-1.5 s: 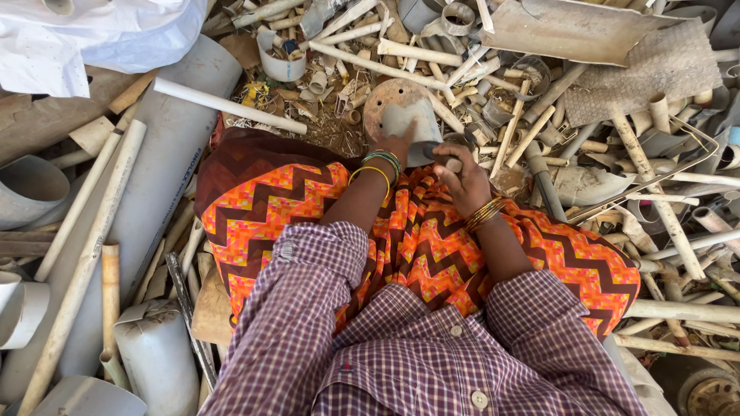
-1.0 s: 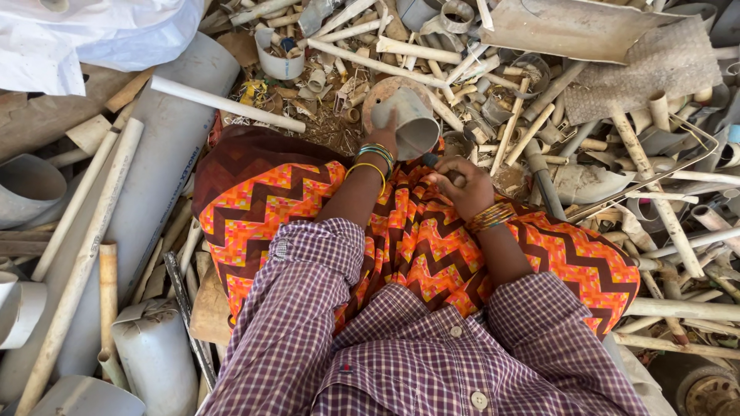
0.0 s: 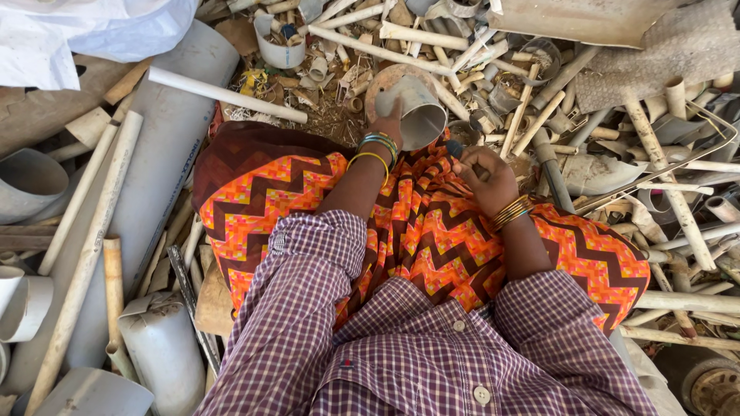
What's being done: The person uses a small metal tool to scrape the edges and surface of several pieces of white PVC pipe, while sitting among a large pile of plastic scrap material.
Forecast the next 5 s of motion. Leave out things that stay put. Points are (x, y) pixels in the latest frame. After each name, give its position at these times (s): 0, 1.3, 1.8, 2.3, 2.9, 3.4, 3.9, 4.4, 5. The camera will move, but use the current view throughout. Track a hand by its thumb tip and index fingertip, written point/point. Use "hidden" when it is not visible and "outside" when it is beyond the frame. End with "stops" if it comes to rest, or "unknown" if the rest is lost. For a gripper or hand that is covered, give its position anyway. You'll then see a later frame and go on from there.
short gray PVC pipe section: (410, 112) (409, 115) (412, 113) (413, 113) (414, 112) (411, 105) (426, 106) (408, 111) (406, 117)
red-bladed knife with blue grip: (451, 143) (466, 150) (461, 161) (465, 158) (459, 148) (433, 143) (429, 146) (419, 159) (459, 159)
left hand: (391, 134)/(397, 94) (390, 135)/(394, 96) (393, 139)/(399, 96) (392, 137)/(398, 96) (396, 131)/(398, 94) (399, 119)/(382, 87) (405, 126)/(394, 126) (386, 115)/(381, 115) (399, 119)/(393, 97)
right hand: (456, 168)/(463, 174) (492, 167)/(490, 173) (492, 170)/(493, 174) (479, 180)/(483, 183) (466, 171)/(472, 176) (460, 170)/(463, 174) (457, 175)/(460, 184) (446, 189)/(453, 193) (493, 177)/(491, 183)

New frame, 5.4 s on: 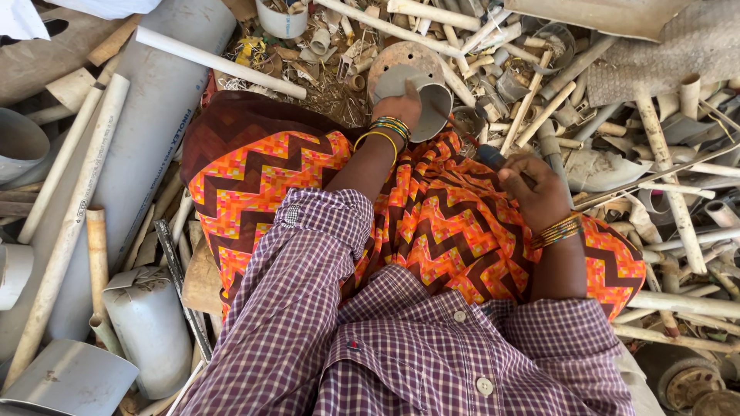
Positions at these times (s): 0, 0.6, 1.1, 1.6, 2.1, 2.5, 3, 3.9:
short gray PVC pipe section: (414, 102) (419, 99) (426, 105) (424, 105) (423, 105) (423, 105) (419, 103) (398, 113)
red-bladed knife with blue grip: (476, 146) (490, 136) (479, 141) (480, 137) (444, 148) (474, 148) (453, 152) (441, 124)
left hand: (406, 104)/(404, 79) (421, 96)/(418, 74) (425, 104)/(432, 81) (421, 106)/(430, 81) (419, 105)/(428, 81) (412, 110)/(427, 81) (403, 105)/(415, 77) (406, 108)/(397, 108)
right hand: (502, 175)/(504, 178) (506, 172)/(505, 167) (487, 174)/(487, 167) (489, 172)/(486, 164) (487, 180)/(484, 168) (480, 183)/(479, 164) (502, 188)/(497, 171) (455, 194)/(464, 176)

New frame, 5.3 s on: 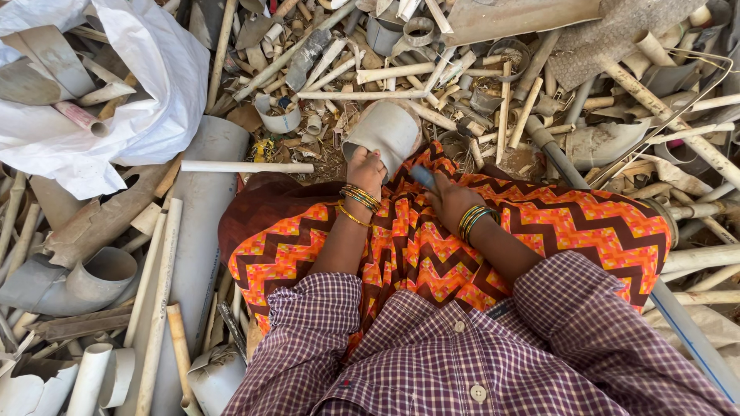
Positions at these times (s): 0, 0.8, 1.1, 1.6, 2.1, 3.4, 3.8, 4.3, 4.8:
short gray PVC pipe section: (384, 136) (383, 139) (387, 140) (403, 146) (440, 156) (373, 136) (374, 133) (368, 135) (363, 128)
red-bladed knife with blue grip: (414, 168) (402, 154) (410, 148) (501, 92) (532, 85) (415, 157) (405, 160) (413, 164) (413, 161)
left hand: (378, 151)/(373, 157) (383, 155)/(382, 157) (384, 156)/(381, 154) (401, 164)/(400, 154) (420, 165)/(418, 164) (367, 146)/(372, 151) (362, 143)/(368, 145) (353, 144)/(356, 151) (357, 143)/(360, 143)
right hand: (431, 190)/(444, 181) (430, 191)/(442, 182) (428, 192)/(441, 188) (467, 155)/(469, 158) (471, 157)/(484, 150) (424, 187)/(432, 167) stops

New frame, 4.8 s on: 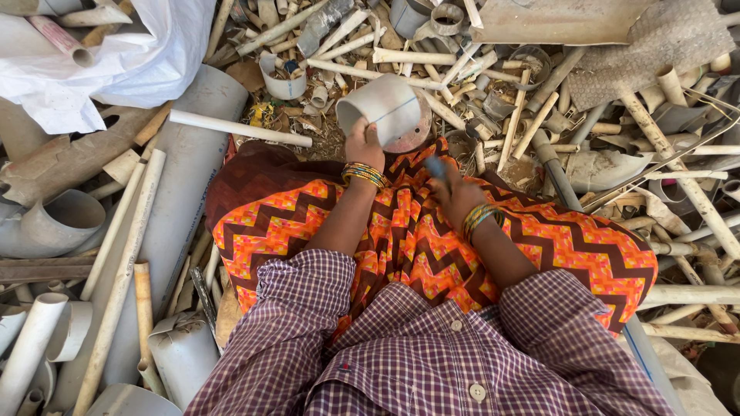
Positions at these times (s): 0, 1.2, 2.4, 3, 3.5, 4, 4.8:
short gray PVC pipe section: (379, 111) (374, 113) (451, 141) (399, 121) (392, 119) (391, 120) (385, 110)
red-bladed knife with blue grip: (427, 153) (416, 159) (535, 76) (438, 125) (406, 131) (399, 140) (409, 120)
left hand: (371, 125)/(374, 125) (364, 123)/(366, 125) (427, 147)/(422, 141) (400, 134)/(396, 140) (384, 129)/(385, 137) (374, 127)/(374, 134) (387, 127)/(384, 121)
right hand: (433, 184)/(443, 161) (431, 186)/(441, 160) (475, 159)/(492, 169) (441, 178)/(455, 177) (436, 183)/(447, 176) (437, 185)/(449, 181) (441, 180)/(452, 174)

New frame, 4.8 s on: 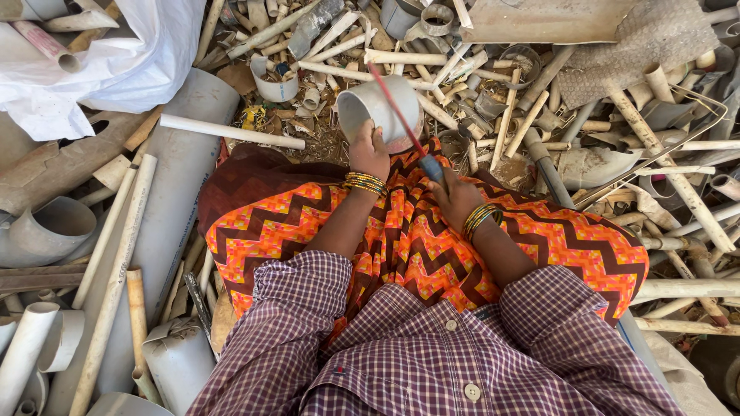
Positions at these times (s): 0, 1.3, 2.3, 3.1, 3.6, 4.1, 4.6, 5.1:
short gray PVC pipe section: (378, 111) (386, 121) (457, 137) (394, 128) (387, 120) stops
red-bladed knife with blue grip: (402, 120) (400, 125) (535, 101) (399, 123) (419, 113) (400, 129) stops
left hand: (380, 127)/(377, 122) (384, 132)/(382, 123) (435, 169)/(430, 164) (394, 140)/(387, 139) (387, 137)/(381, 136) (383, 134)/(377, 135) (382, 135)/(376, 135) (384, 133)/(372, 132)
right hand: (435, 179)/(446, 173) (432, 180)/(443, 176) (487, 156)/(492, 159) (437, 174)/(442, 169) (436, 176)/(444, 168) (433, 180)/(442, 166) (431, 182)/(439, 171) (439, 184)/(450, 171)

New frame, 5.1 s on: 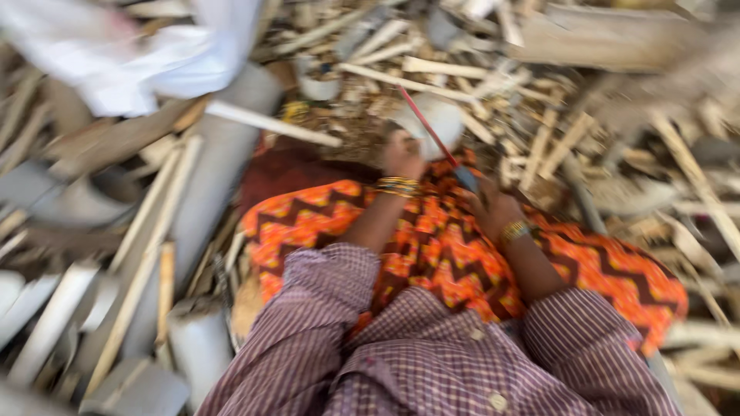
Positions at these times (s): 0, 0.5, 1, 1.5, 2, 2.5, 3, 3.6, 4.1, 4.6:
short gray PVC pipe section: (428, 125) (297, 114) outside outside outside outside stops
red-bladed knife with blue grip: (435, 136) (484, 132) (474, 135) (464, 144) (446, 164) (451, 159) (456, 151) stops
white sack of pipe scraps: (139, 49) (139, 49) (139, 49) (139, 49) (139, 49) outside outside (120, 5) (133, 1) outside
left hand: (422, 137)/(410, 135) (358, 103)/(354, 107) (101, 23)/(82, 15) (125, 15)/(116, 1) outside (217, 5)/outside (224, 21)/(222, 19) (63, 57)/(57, 64) (56, 19)/(72, 24) outside/(64, 12)
right hand: (472, 192)/(484, 181) (489, 181)/(492, 193) (483, 184)/(488, 200) (472, 188)/(483, 196) (465, 205)/(480, 206) (467, 201)/(483, 201) (472, 197)/(486, 198) stops

